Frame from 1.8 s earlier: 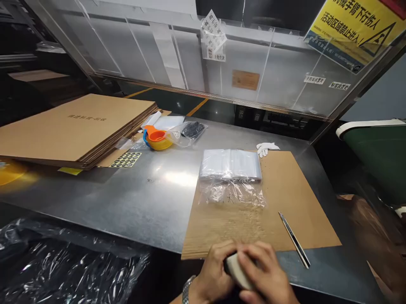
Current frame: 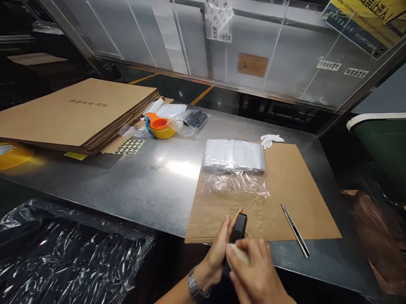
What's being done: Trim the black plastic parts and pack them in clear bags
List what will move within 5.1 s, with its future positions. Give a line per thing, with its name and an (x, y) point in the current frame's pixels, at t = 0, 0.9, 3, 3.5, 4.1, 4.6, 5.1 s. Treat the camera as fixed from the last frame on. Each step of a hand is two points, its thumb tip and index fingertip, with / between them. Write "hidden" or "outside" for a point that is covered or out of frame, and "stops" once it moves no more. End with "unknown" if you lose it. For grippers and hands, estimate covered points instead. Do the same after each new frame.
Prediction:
black plastic housing: (237, 239) (227, 227) (219, 223) (211, 224) (209, 226) (213, 225) (218, 228)
beige wedge-shaped polishing pad: (239, 255) (263, 220) (264, 214) stops
cream utility knife: (295, 231) (295, 231) hidden hidden (236, 277) (245, 264) (252, 265)
left hand: (232, 217)/(243, 211) (227, 212)/(230, 213) (206, 210)/(212, 199) (194, 214)/(197, 200) (189, 221)/(192, 202) (197, 216)/(202, 204) (204, 213)/(211, 202)
right hand: (243, 260)/(230, 240) (262, 227)/(261, 212) unknown

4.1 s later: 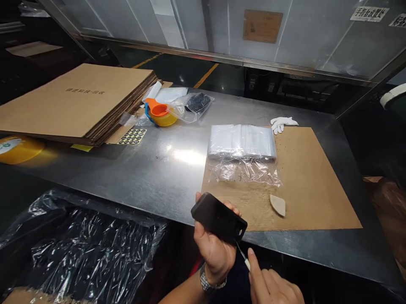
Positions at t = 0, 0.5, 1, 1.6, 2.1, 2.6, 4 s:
black plastic housing: (219, 219) (223, 216) (229, 220) (230, 221) (233, 221) (235, 222) (241, 220)
cream utility knife: (251, 270) (261, 258) (268, 260) (270, 262) (272, 262) (277, 261) (288, 257)
left hand: (197, 215)/(201, 193) (207, 208)/(211, 195) (214, 205)/(220, 192) (217, 205)/(221, 193) (220, 204)/(223, 193) (224, 203)/(228, 193) (229, 203)/(246, 203)
right hand: (260, 268)/(250, 251) (272, 264)/(258, 243) (268, 264)/(263, 241) (271, 264)/(265, 242) (273, 263)/(266, 243) (278, 261)/(270, 250) (272, 239)/(273, 250)

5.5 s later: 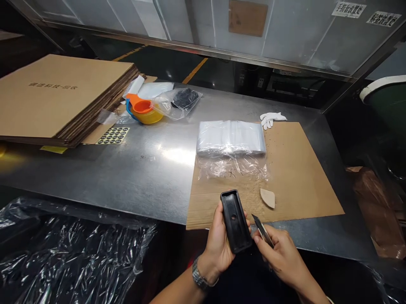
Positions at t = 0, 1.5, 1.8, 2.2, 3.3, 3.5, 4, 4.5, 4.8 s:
black plastic housing: (236, 221) (251, 241) (257, 258) (251, 253) (252, 239) (248, 232) (243, 195) stops
cream utility knife: (270, 245) (301, 206) stops
left hand: (224, 202)/(246, 214) (248, 215)/(260, 234) (251, 223)/(270, 255) (244, 220)/(265, 250) (243, 212)/(255, 218) (240, 207)/(251, 213) (243, 190)/(242, 180) (242, 191)/(244, 182) (242, 190)/(245, 183)
right hand: (254, 234)/(260, 248) (243, 266)/(242, 248) (257, 226)/(251, 217) (268, 213)/(261, 206) (259, 211)/(254, 214) (257, 199)/(259, 215) (256, 176)/(250, 175) (250, 155)/(248, 149) (246, 154)/(248, 150)

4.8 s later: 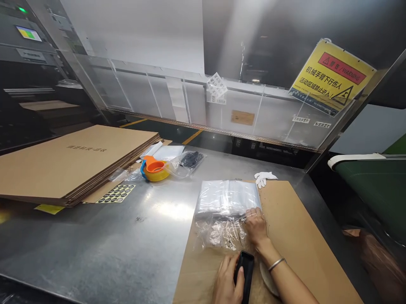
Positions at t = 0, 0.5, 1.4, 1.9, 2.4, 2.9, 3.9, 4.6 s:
black plastic housing: (244, 275) (242, 291) (242, 291) (242, 291) (242, 291) (242, 291) outside outside
clear plastic bag: hidden (247, 226) (248, 227) (248, 263) outside (237, 295) (240, 282) (241, 278)
left hand: (240, 266)/(243, 254) (246, 239)/(245, 235) (241, 213)/(245, 213) (245, 258)/(244, 246) (225, 283)/(224, 268) (228, 298)/(226, 296) (234, 296)/(241, 291) outside/(243, 290)
right hand: (243, 215)/(245, 211) (249, 228)/(245, 218) (255, 234)/(250, 232) (250, 287)/(242, 273) (251, 286)/(258, 299) (245, 295)/outside outside outside

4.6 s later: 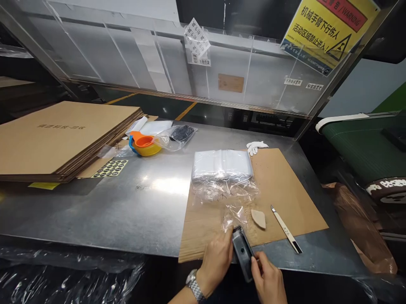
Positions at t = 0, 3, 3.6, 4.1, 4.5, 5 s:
black plastic housing: hidden (261, 212) (231, 257) (235, 277) (233, 282) (241, 276)
beige wedge-shaped polishing pad: (258, 219) hidden (250, 233) (227, 271) (240, 271) (234, 273)
right hand: (252, 259)/(252, 265) (275, 225)/(276, 203) (252, 244)/(243, 222) (243, 288)/(227, 257) (245, 293)/(225, 265) (247, 288)/(228, 262)

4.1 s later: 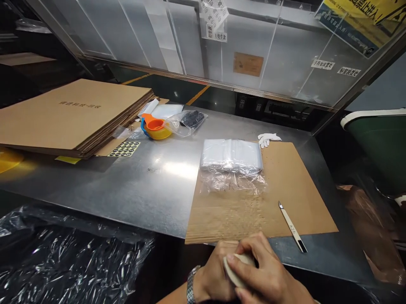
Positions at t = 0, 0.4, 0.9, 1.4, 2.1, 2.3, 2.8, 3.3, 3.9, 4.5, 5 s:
black plastic housing: (240, 272) (237, 276) (246, 272) (232, 251) (233, 258) (233, 267) (236, 246) (230, 242) (233, 246) (240, 260) (242, 261)
beige wedge-shaped polishing pad: (235, 270) (248, 273) (241, 274) (250, 249) (241, 232) (242, 236) (238, 253) (238, 271) (258, 216) (263, 213) (263, 213)
left hand: (249, 283)/(238, 286) (250, 288)/(238, 285) (252, 291)/(237, 284) (244, 263)/(241, 247) (233, 220)/(247, 214) (235, 223)/(253, 249) (231, 214)/(246, 214) (226, 212)/(237, 216) (242, 234)/(239, 223) (247, 264)/(251, 252) (246, 267)/(250, 255)
right hand: (249, 287)/(235, 256) (250, 293)/(232, 264) (253, 288)/(235, 260) (255, 267)/(249, 237) (244, 244)/(238, 220) (245, 250)/(236, 227) (238, 260)/(226, 241) (242, 279)/(234, 257) (259, 219)/(259, 206) (250, 249)/(247, 241) (251, 252)/(252, 249)

